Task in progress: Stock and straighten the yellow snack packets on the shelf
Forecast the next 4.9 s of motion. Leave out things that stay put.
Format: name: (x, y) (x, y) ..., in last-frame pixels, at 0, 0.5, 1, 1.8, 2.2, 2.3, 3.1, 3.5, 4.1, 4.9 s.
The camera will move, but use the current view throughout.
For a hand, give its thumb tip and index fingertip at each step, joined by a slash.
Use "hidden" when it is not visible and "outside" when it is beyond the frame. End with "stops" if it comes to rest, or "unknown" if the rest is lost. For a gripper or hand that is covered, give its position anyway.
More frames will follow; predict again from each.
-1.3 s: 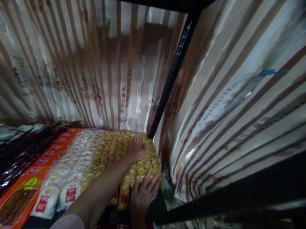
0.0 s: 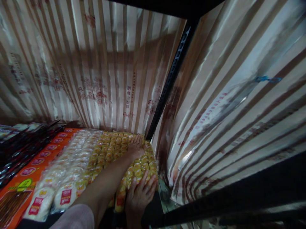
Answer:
left hand: (146, 145)/(143, 139) (131, 154)/(131, 146) outside outside outside outside outside/(123, 218) outside/(121, 214) (98, 226)/(109, 201) outside/(107, 209)
right hand: (134, 181)/(146, 172) (135, 180)/(148, 172) (139, 183)/(151, 174) (142, 203)/(140, 189) (130, 211)/(128, 197) (130, 211)/(128, 196) (132, 215)/(130, 197) (130, 217)/(128, 199) (126, 219)/(124, 200) (125, 222)/(122, 202)

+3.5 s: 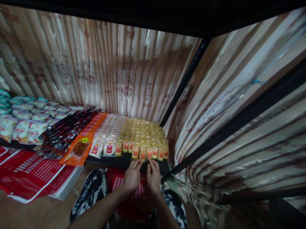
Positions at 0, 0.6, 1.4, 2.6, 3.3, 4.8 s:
left hand: (137, 173)/(144, 163) (131, 166)/(136, 156) (130, 170)/(135, 160) (120, 155)/(123, 146) (126, 148)/(125, 139) (135, 163)/(140, 161)
right hand: (150, 165)/(148, 157) (147, 166)/(146, 157) (146, 168)/(144, 159) (147, 164)/(145, 162) (124, 130)/(124, 125) (151, 166)/(150, 159)

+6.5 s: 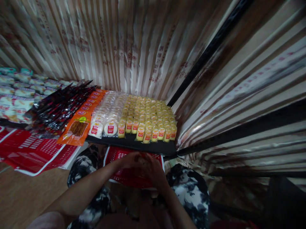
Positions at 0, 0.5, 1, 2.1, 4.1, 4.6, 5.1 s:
yellow snack packet with red label: (142, 162) (147, 161) (143, 153) (130, 130) (133, 127) stops
left hand: (144, 166)/(143, 161) (143, 159)/(142, 157) (139, 152)/(140, 152) (130, 140)/(135, 133) (139, 169)/(140, 171) unknown
right hand: (146, 166)/(147, 154) (150, 163)/(153, 152) (147, 151)/(148, 144) (131, 127)/(134, 124) unknown

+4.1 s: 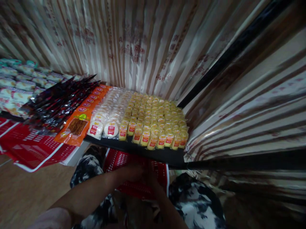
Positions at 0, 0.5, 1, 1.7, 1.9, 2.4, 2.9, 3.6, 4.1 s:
yellow snack packet with red label: hidden hidden hidden (133, 140) (129, 135) (129, 133) stops

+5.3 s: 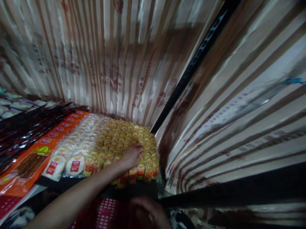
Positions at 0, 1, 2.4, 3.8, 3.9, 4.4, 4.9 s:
left hand: (141, 152)/(145, 154) (111, 126)/(114, 126) (108, 126)/(111, 124) (103, 132)/(104, 133) (103, 131)/(104, 132) (99, 142)/(103, 140) (97, 148)/(103, 145)
right hand: (140, 193)/(132, 191) (125, 125)/(121, 124) (116, 124)/(112, 123) (114, 133)/(106, 129) (114, 133)/(106, 128) (115, 137)/(106, 135) (115, 142)/(108, 139)

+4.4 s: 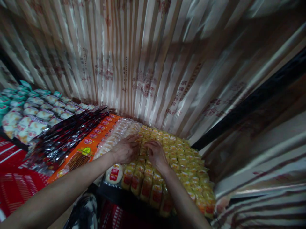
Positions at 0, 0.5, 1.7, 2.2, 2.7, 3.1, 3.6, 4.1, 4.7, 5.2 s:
left hand: (136, 153)/(139, 152) (137, 162)/(141, 159) (133, 194)/(137, 191) (136, 197)/(138, 194) (135, 197)/(141, 191) (135, 195)/(140, 191) (135, 197)/(141, 190) (138, 193)/(141, 192) (143, 149)/(147, 148) (146, 141)/(146, 142)
right hand: (152, 150)/(142, 147) (153, 156)/(144, 152) (144, 160)/(140, 157) (140, 158)/(139, 160) (141, 162)/(140, 161) (138, 164)/(136, 159) (146, 151)/(145, 149) (149, 146)/(147, 145) (153, 144)/(151, 141) (153, 145)/(151, 142)

